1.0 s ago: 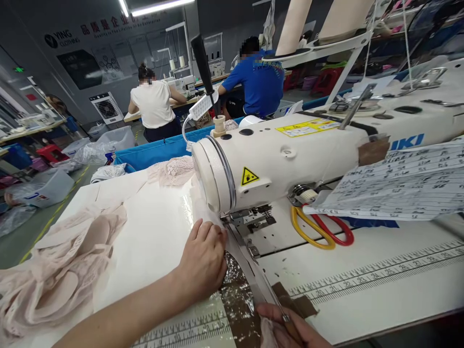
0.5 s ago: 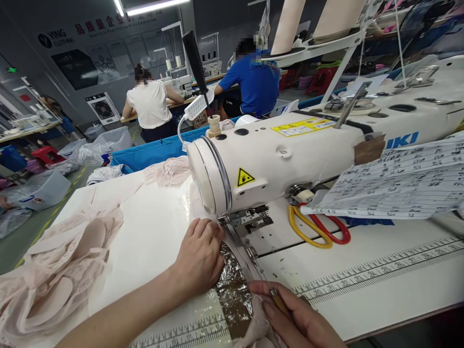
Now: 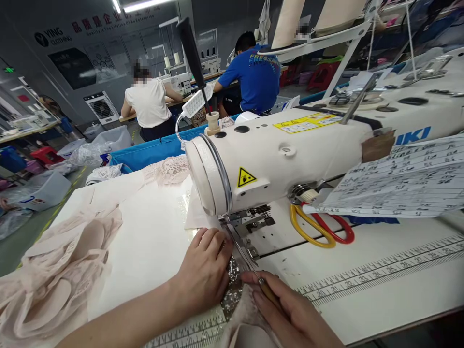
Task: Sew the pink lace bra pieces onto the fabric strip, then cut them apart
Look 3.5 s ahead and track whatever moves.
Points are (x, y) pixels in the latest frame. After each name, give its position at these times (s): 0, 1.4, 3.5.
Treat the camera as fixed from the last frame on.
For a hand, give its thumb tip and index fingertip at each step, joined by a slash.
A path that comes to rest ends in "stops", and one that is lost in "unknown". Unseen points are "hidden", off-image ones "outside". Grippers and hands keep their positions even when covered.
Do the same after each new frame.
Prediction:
pink lace bra piece: (246, 327) (246, 330) (231, 290)
metal thread snips: (262, 283) (278, 293) hidden
left hand: (224, 266)/(235, 244) (211, 344)/(220, 344) (225, 235)/(222, 238)
right hand: (253, 284)/(242, 277) (269, 295)/(259, 296) unknown

